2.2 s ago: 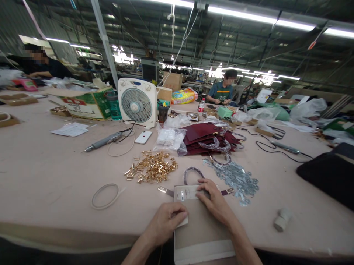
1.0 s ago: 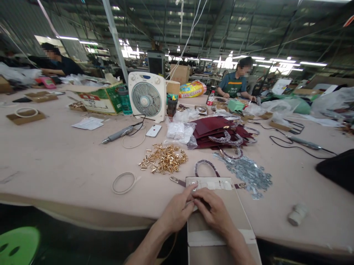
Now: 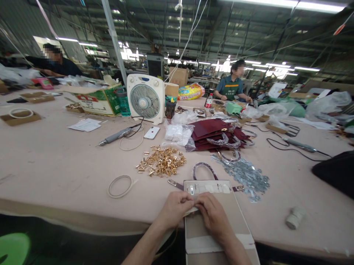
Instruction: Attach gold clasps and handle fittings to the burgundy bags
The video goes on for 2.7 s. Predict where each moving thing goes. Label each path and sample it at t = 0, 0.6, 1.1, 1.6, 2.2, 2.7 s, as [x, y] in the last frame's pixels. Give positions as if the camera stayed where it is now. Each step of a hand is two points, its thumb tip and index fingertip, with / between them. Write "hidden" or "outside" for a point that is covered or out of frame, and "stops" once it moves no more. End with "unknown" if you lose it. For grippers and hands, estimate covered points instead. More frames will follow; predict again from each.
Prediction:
strip of beige tape: [191, 207] [192, 213] [193, 218] [193, 219] [194, 219] [175, 211]
left hand: [194, 203]/[194, 207] [194, 211]/[197, 213] [197, 219]/[201, 220] [197, 219]/[201, 220] [197, 220]/[201, 223] [176, 201]/[180, 202]
right hand: [199, 205]/[196, 207] [211, 215]/[207, 217] [195, 190]/[194, 193] [193, 189]/[192, 193] [193, 183]/[190, 181] [195, 183]/[192, 179]

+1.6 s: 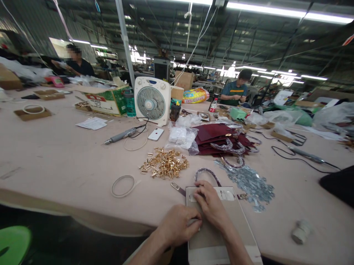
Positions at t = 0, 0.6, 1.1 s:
strip of beige tape: [195, 225] [197, 225] [177, 215]
left hand: [199, 225]/[203, 227] [199, 226]/[203, 229] [179, 205]/[183, 205]
right hand: [196, 194]/[195, 198] [196, 187]/[193, 185] [198, 187]/[194, 183]

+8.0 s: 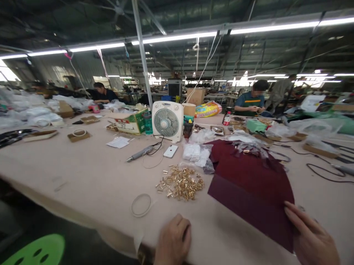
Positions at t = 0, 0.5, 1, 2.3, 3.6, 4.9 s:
burgundy bag panel with wrapped handle: hidden hidden hidden [243, 249] [238, 250] [236, 240]
small gold fitting: hidden hidden hidden hidden [256, 215] [222, 203]
left hand: [186, 227]/[190, 229] [187, 229]/[190, 232] [187, 231]/[190, 234] [187, 230]/[191, 235] [218, 197]/[216, 199] [212, 193]/[216, 191]

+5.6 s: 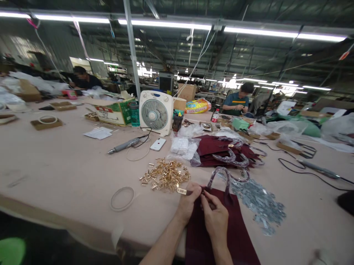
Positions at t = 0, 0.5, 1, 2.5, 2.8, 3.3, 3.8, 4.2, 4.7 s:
burgundy bag panel with wrapped handle: [218, 230] [219, 238] [210, 234] [214, 236] [219, 251] [225, 258] stops
small gold fitting: [202, 191] [204, 199] hidden hidden hidden hidden [195, 212] [195, 212] hidden
small gold fitting: hidden hidden hidden [209, 176] [235, 189] [244, 211] [244, 224] [243, 222] [256, 219]
left hand: [200, 188]/[204, 188] [202, 190]/[205, 192] [189, 205]/[191, 197] [188, 204]/[192, 206] [186, 201]/[191, 199] [183, 193]/[179, 178] [235, 224]/[237, 207] [237, 223]/[241, 216] [219, 202]/[225, 195]
right hand: [202, 196]/[203, 192] [203, 201]/[206, 196] [222, 190]/[219, 189] [205, 175]/[203, 171] [237, 192]/[235, 185] [248, 217]/[245, 209] [247, 219]/[243, 213] [246, 220]/[240, 214] [260, 223]/[256, 216]

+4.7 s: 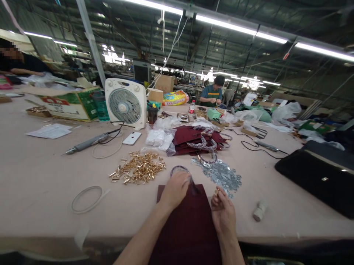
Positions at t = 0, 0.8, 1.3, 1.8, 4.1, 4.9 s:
burgundy bag panel with wrapped handle: [185, 227] [185, 227] [185, 227] [185, 227] [176, 219] [180, 227]
small gold fitting: [216, 191] [201, 190] [205, 189] [201, 190] hidden [199, 196]
left hand: [188, 183]/[193, 177] [200, 185]/[200, 183] [198, 183]/[193, 179] [200, 201]/[188, 186] [95, 205]/[98, 193] [130, 213]/[137, 205]
right hand: [219, 193]/[217, 189] [202, 193]/[199, 191] [205, 189]/[204, 189] [201, 191]/[201, 191] [189, 202]/[191, 194] [139, 209]/[135, 210]

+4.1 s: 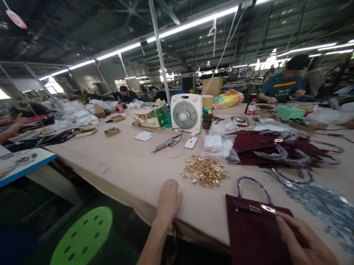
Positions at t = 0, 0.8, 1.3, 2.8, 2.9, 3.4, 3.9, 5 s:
burgundy bag panel with wrapped handle: [263, 237] [276, 250] stops
small gold clasp: hidden hidden hidden [202, 180] [210, 183] [247, 199] [247, 202] [250, 211]
left hand: [178, 193]/[179, 184] [207, 210]/[211, 204] [212, 208]/[216, 212] [203, 183]/[203, 179] [211, 186]/[208, 180] [245, 204]/[242, 198] [248, 206]/[246, 202] [255, 219]/[249, 210]
right hand: [278, 225]/[277, 216] [215, 209]/[211, 209] [219, 209]/[217, 212] [252, 195]/[249, 195] [255, 194]/[253, 195] [258, 197]/[253, 191] [252, 198]/[251, 198] [253, 210]/[251, 204]

